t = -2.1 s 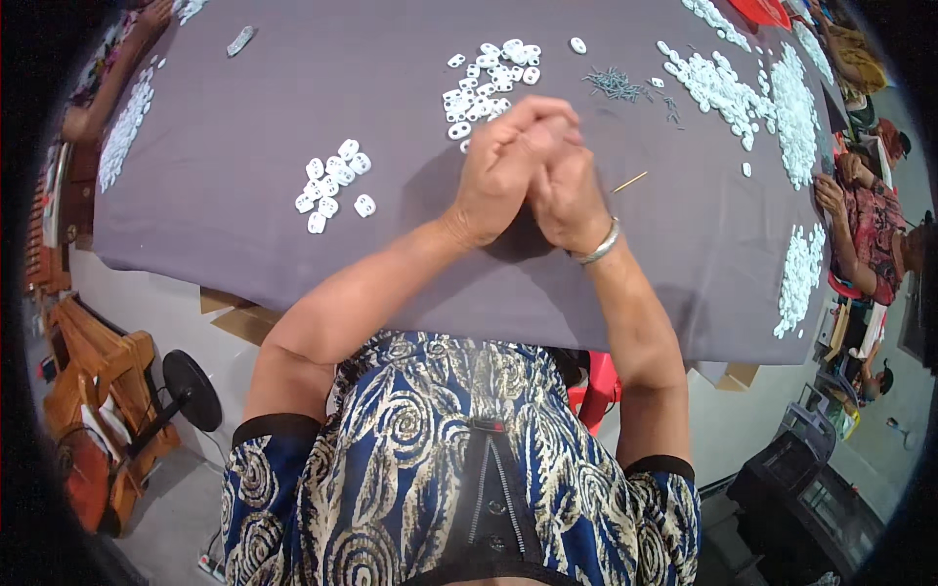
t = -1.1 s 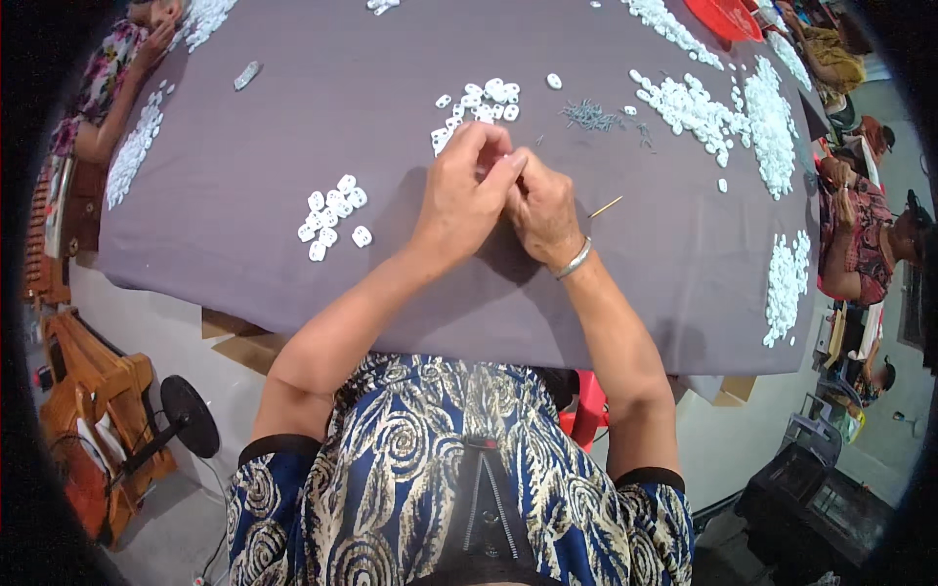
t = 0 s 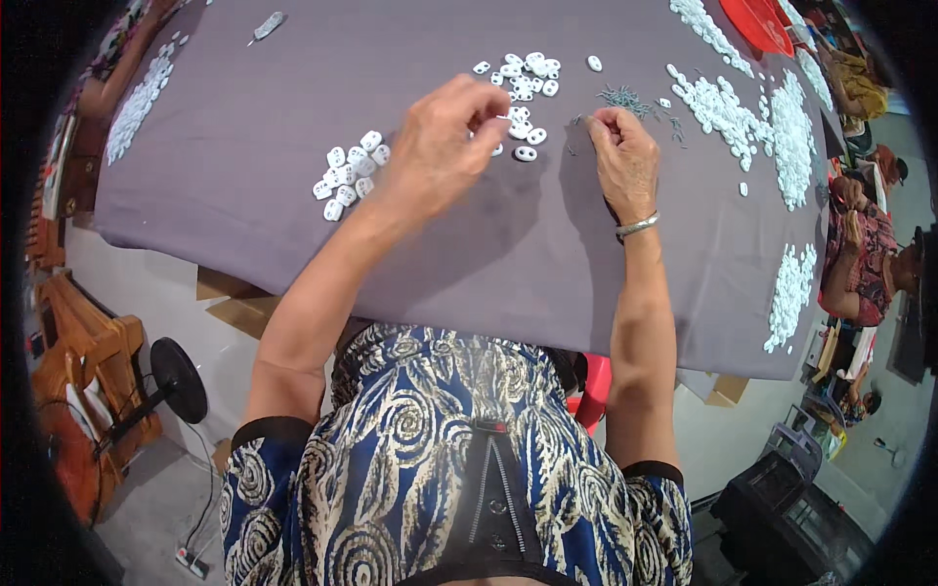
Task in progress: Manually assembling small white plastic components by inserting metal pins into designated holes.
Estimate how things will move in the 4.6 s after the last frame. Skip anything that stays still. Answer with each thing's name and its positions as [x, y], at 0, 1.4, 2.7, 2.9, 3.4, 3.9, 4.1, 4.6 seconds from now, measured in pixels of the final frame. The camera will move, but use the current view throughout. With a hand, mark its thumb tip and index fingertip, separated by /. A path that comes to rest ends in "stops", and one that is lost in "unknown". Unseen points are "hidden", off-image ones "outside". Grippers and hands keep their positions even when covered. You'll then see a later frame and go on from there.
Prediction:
left hand: [498, 124]/[500, 114] [515, 140]/[516, 135] [535, 156]/[548, 119] [536, 153]/[550, 119] [539, 169]/[560, 132] [541, 157]/[547, 128] [539, 156]/[544, 130] [537, 151]/[540, 123]
right hand: [590, 121]/[596, 123] [595, 123]/[594, 125] [549, 133]/[547, 128] [548, 132]/[547, 123] [601, 124]/[600, 117] [585, 117]/[587, 105] [585, 120]/[589, 114] [586, 122]/[585, 131]

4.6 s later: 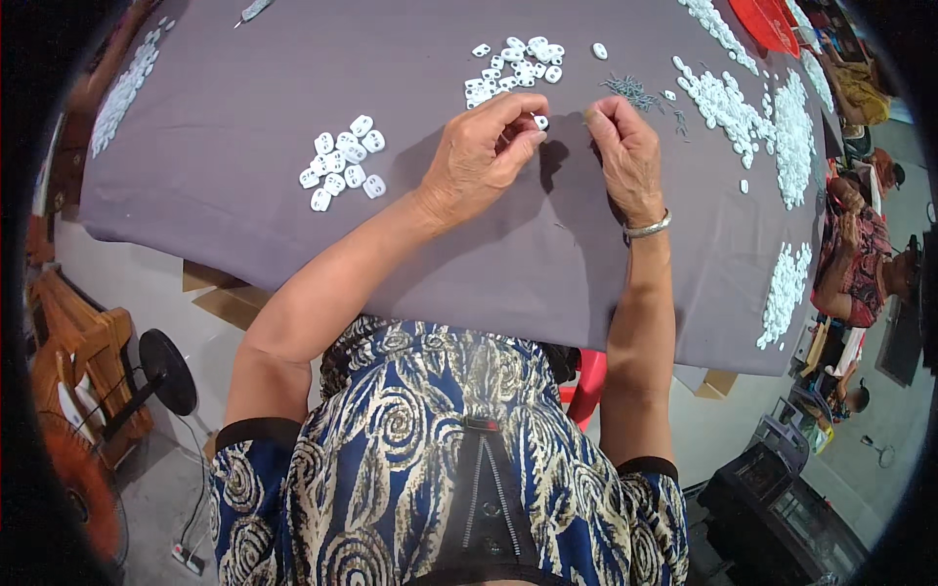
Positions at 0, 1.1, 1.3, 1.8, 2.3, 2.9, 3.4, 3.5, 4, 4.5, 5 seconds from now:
white plastic plate with holes: [541, 122] [547, 125] [545, 123] hidden hidden [481, 54] [507, 82] [511, 90] [550, 135] stops
white oval two-hole plastic shell: hidden hidden hidden hidden hidden [556, 143] [562, 165] stops
white oval two-hole plastic shell: [539, 124] [539, 124] [539, 124] [539, 124] [539, 124] [551, 130] [561, 135] [556, 138] [552, 145] [548, 154] [548, 154]
left hand: [538, 139]/[542, 110] [544, 139]/[559, 104] [541, 133]/[553, 97] [550, 163]/[565, 126] [489, 77]/[483, 56] [481, 72]/[478, 53] [504, 91]/[505, 77] [508, 99]/[511, 85] [539, 139]/[550, 102] stops
right hand: [590, 112]/[588, 120] [570, 123]/[573, 145] [550, 142]/[552, 149] [590, 137]/[593, 153] [576, 119]/[581, 114] [561, 135]/[577, 132] [561, 136]/[575, 136] [565, 129]/[574, 131] [567, 126]/[561, 117] [568, 133]/[562, 127] [561, 138]/[554, 139]

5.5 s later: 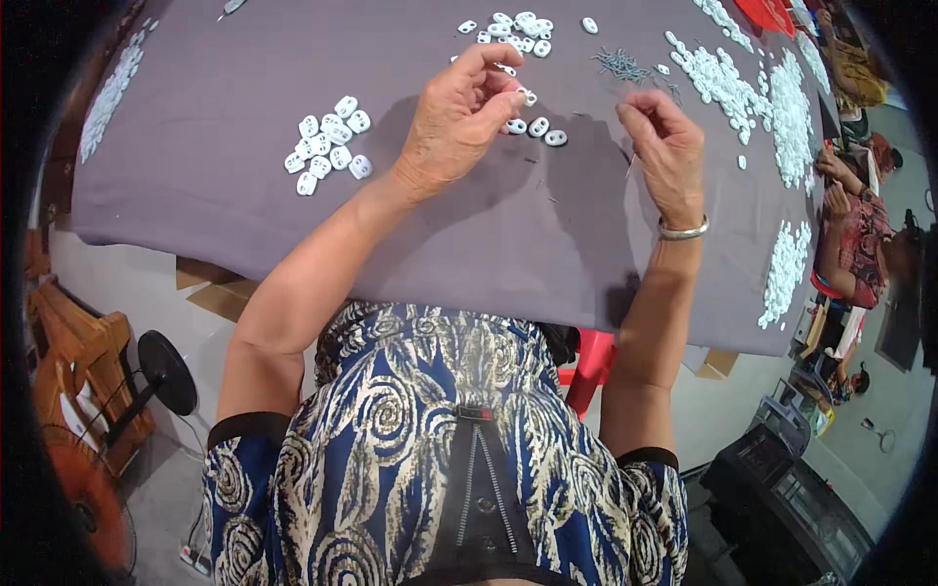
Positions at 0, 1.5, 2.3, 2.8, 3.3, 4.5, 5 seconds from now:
white plastic plate with holes: [526, 97] [539, 115] [528, 113] [518, 92] [517, 88] [523, 94] [536, 117]
white oval two-hole plastic shell: [555, 138] [555, 138] [555, 138] [555, 138] [552, 141] [571, 114] [559, 98]
left hand: [522, 97]/[525, 70] [530, 117]/[534, 87] [522, 117]/[524, 88] [512, 92]/[512, 69] [511, 90]/[508, 60] [514, 93]/[515, 76] [530, 113]/[532, 92]
right hand: [623, 109]/[621, 109] [554, 98]/[546, 102] [538, 102]/[539, 111] [592, 105]/[590, 106] [556, 149]/[559, 131] [577, 111]/[586, 104] [569, 96]/[565, 90]

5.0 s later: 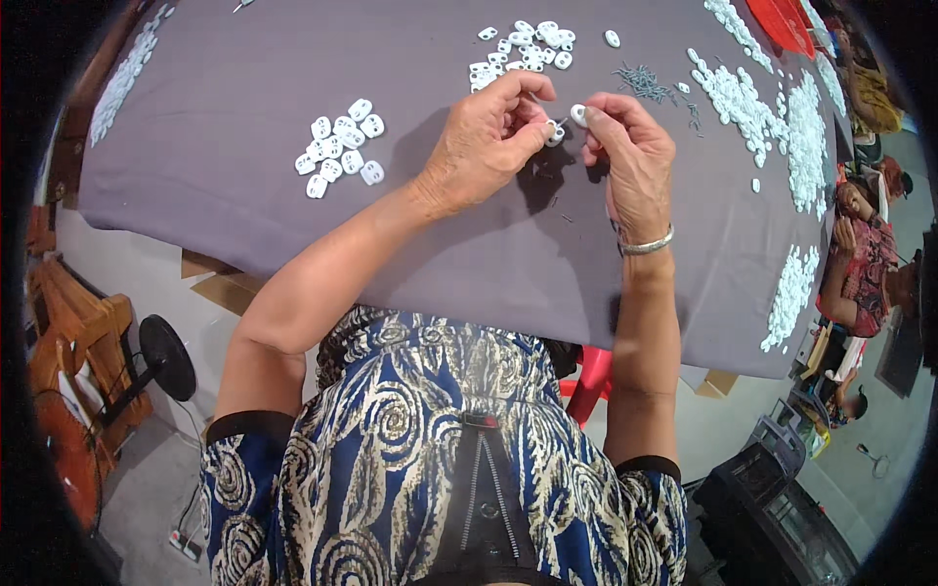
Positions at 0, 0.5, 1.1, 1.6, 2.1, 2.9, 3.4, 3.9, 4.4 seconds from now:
white oval two-hole plastic shell: [579, 114] [569, 114] [557, 117] [555, 119] [555, 125] [560, 123] stops
right hand: [589, 111]/[584, 105] [581, 109]/[576, 104] [569, 115]/[566, 107] [566, 125]/[563, 113] [556, 145]/[560, 113] [569, 128]/[566, 114] stops

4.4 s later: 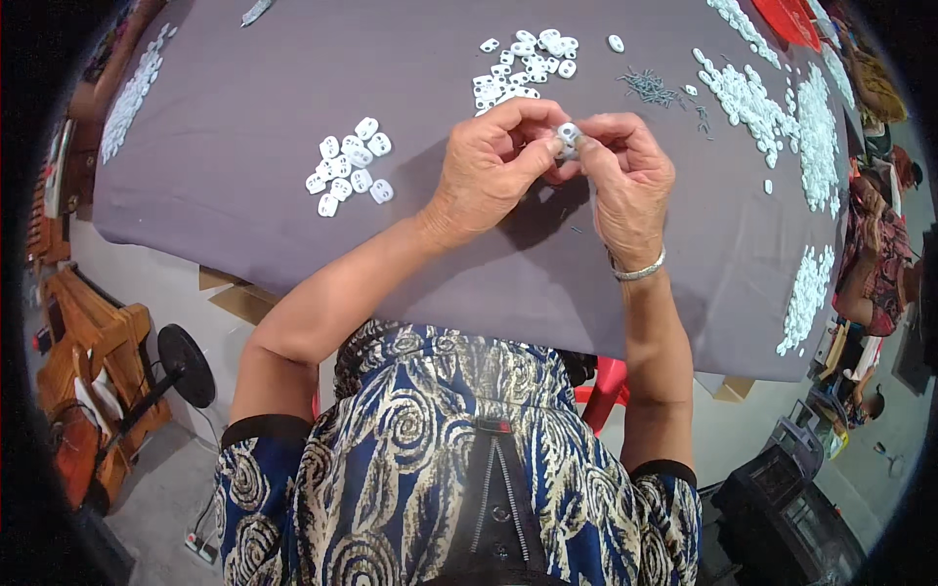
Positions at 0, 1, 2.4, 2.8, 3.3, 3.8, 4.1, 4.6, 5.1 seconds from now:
white plastic plate with holes: [567, 139] [565, 142] [561, 145] [563, 143] [564, 157] [546, 160] [536, 180] hidden hidden
white oval two-hole plastic shell: [569, 133] [565, 136] [562, 141] [564, 140] [566, 154] [546, 159] [536, 177] hidden hidden
left hand: [557, 139]/[565, 119] [556, 140]/[567, 121] [545, 143]/[537, 114] [545, 138]/[539, 118] [551, 147]/[546, 136] [566, 167]/[578, 130] [579, 198]/[580, 153] [562, 158]/[568, 154] [551, 137]/[561, 152]
right hand: [582, 138]/[579, 124] [578, 138]/[577, 127] [568, 142]/[567, 129] [562, 153]/[576, 119] [545, 166]/[564, 144] [524, 184]/[547, 166] [519, 194]/[519, 176] [510, 194]/[511, 175] [511, 186]/[510, 167]

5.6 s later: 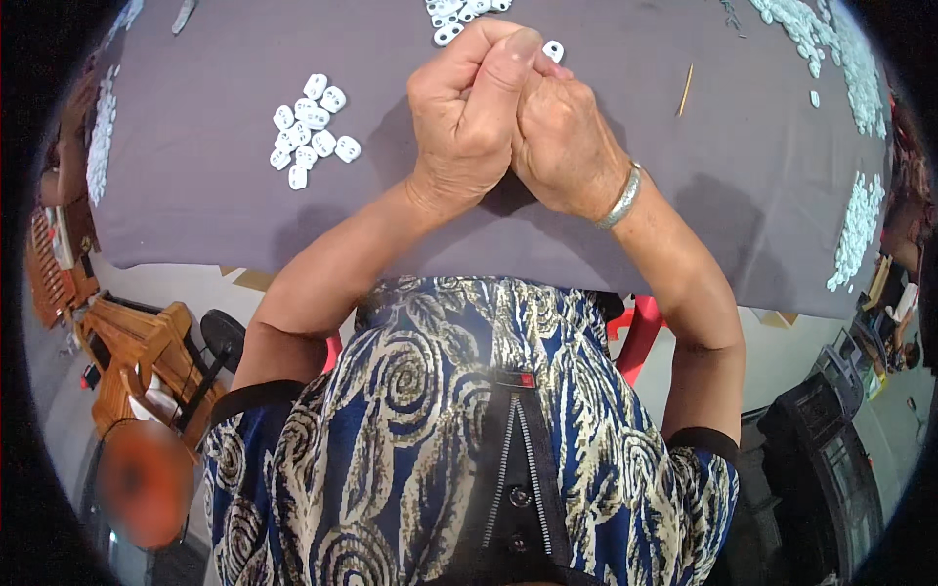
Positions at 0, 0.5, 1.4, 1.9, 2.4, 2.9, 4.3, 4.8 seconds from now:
white plastic plate with holes: hidden [509, 95] [499, 109] [497, 104] [525, 111] [471, 115] hidden hidden
white oval two-hole plastic shell: hidden [511, 92] [501, 107] [497, 102] [525, 110] [470, 114] hidden hidden
left hand: [521, 44]/[543, 62] [442, 23]/[538, 32] [478, 104]/[484, 79] [479, 110]/[489, 86] [510, 120]/[518, 94] [450, 117]/[457, 92] outside outside
right hand: [485, 116]/[475, 91] [472, 120]/[511, 83] [503, 128]/[540, 95] [585, 108]/[589, 101] [538, 117]/[538, 105] [599, 97]/[592, 100] [600, 41]/[603, 36] [639, 21]/[637, 22]

